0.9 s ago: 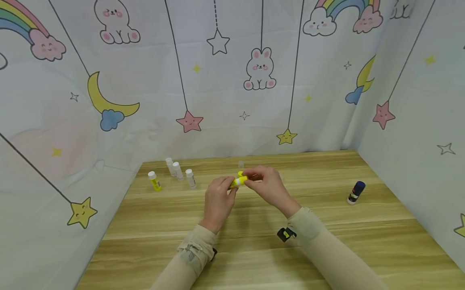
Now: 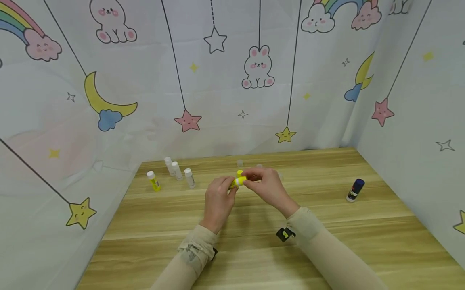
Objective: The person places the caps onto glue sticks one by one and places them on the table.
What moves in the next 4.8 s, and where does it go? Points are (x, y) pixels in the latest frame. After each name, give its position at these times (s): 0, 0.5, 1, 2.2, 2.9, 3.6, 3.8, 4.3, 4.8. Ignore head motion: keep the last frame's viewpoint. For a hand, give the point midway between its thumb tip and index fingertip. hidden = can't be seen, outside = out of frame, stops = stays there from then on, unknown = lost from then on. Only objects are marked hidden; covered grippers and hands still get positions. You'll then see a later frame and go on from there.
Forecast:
large yellow glue stick: (235, 183) (234, 184) (235, 184) (237, 186) (260, 194) (274, 196) (279, 195) (289, 196) (302, 198)
yellow cap: (243, 180) (240, 181) (240, 182) (244, 182) (269, 186) (282, 187) (287, 187) (296, 187) (309, 188)
left hand: (233, 183) (233, 183) (232, 183) (236, 186) (204, 170) (201, 170) (200, 169) (195, 167) (192, 167)
right hand: (238, 178) (237, 179) (237, 179) (241, 180) (263, 184) (275, 186) (280, 185) (289, 185) (300, 188)

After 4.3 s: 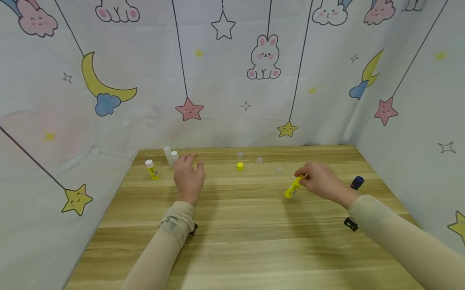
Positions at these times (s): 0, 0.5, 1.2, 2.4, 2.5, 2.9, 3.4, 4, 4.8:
large yellow glue stick: (292, 189) (305, 191) (324, 193) (342, 191) (342, 191) (342, 191) (342, 191) (345, 192) (345, 192)
yellow cap: (299, 180) (312, 182) (330, 184) hidden hidden hidden hidden hidden hidden
white glue stick: (190, 166) (190, 166) (190, 166) (190, 166) (190, 166) (192, 166) (194, 165) (195, 163) (201, 161)
left hand: (197, 158) (194, 158) (190, 159) (189, 166) (189, 166) (190, 166) (191, 164) (193, 163) (197, 161)
right hand: (292, 179) (303, 181) (321, 183) (336, 181) (337, 181) (337, 181) (337, 181) (335, 176) (308, 165)

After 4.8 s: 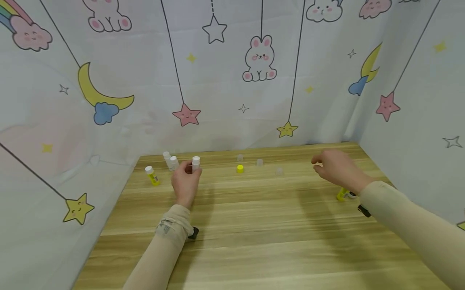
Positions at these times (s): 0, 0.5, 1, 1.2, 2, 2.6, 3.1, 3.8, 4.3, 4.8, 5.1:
white glue stick: (196, 165) (199, 165) (204, 164) (207, 164) (210, 167) (210, 168) (211, 169) stops
clear cap: (280, 172) (280, 172) (280, 172) (280, 172) (277, 172) (276, 173) (273, 171) (265, 166) (259, 166) (256, 164) (254, 164)
left hand: (195, 165) (199, 164) (203, 164) (206, 163) (209, 166) (209, 167) (211, 169) stops
right hand: (307, 166) (290, 161) (277, 161) (275, 161) (271, 170) (273, 170) (267, 170) (260, 166) (254, 165) (251, 162) (248, 164)

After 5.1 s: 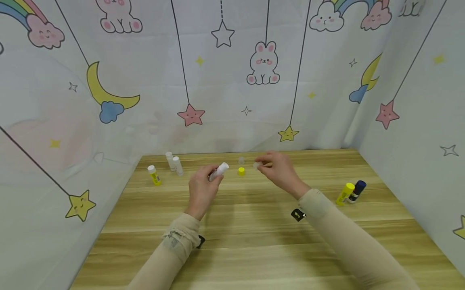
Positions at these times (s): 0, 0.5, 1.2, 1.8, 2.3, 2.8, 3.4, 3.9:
white glue stick: (219, 171) (223, 172) (227, 174) (230, 175) (232, 176) stops
clear cap: (257, 165) (253, 165) (247, 165) (245, 167) (243, 169) (243, 171) stops
left hand: (219, 170) (222, 171) (225, 173) (229, 175) (230, 176) stops
right hand: (252, 165) (248, 163) (242, 165) (240, 167) (239, 168) stops

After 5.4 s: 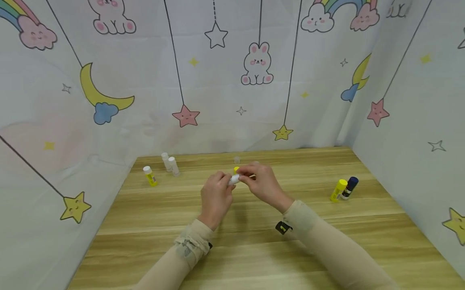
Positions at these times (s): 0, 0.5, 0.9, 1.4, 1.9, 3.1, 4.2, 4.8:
white glue stick: (233, 180) (234, 182) (234, 182) (242, 186) (258, 191) (296, 194) (314, 193) (320, 192)
clear cap: (238, 177) (237, 179) (238, 179) (250, 179) (265, 183) (302, 185) (319, 185) (324, 184)
left hand: (229, 181) (228, 183) (232, 184) (225, 179) (217, 177) (187, 167) (160, 161) (149, 161)
right hand: (233, 175) (232, 176) (234, 175) (245, 177) (258, 180) (294, 184) (310, 184) (315, 183)

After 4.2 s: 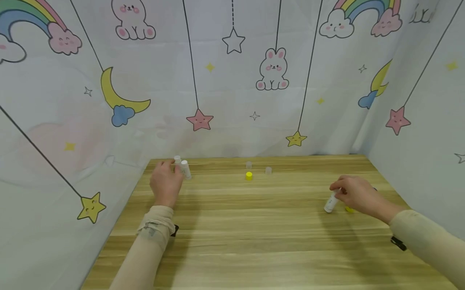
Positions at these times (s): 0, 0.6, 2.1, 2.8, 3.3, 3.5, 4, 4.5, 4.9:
small yellow glue stick: (163, 179) (163, 179) (163, 179) (162, 176) (162, 177) (161, 176) (161, 173) (165, 168) (169, 166)
left hand: (174, 163) (163, 163) (155, 168) (160, 174) (161, 175) (160, 175) (160, 172) (163, 167) (167, 166)
right hand: (326, 192) (331, 192) (333, 190) (339, 181) (334, 181) (332, 179) (320, 174) (303, 172) (289, 170)

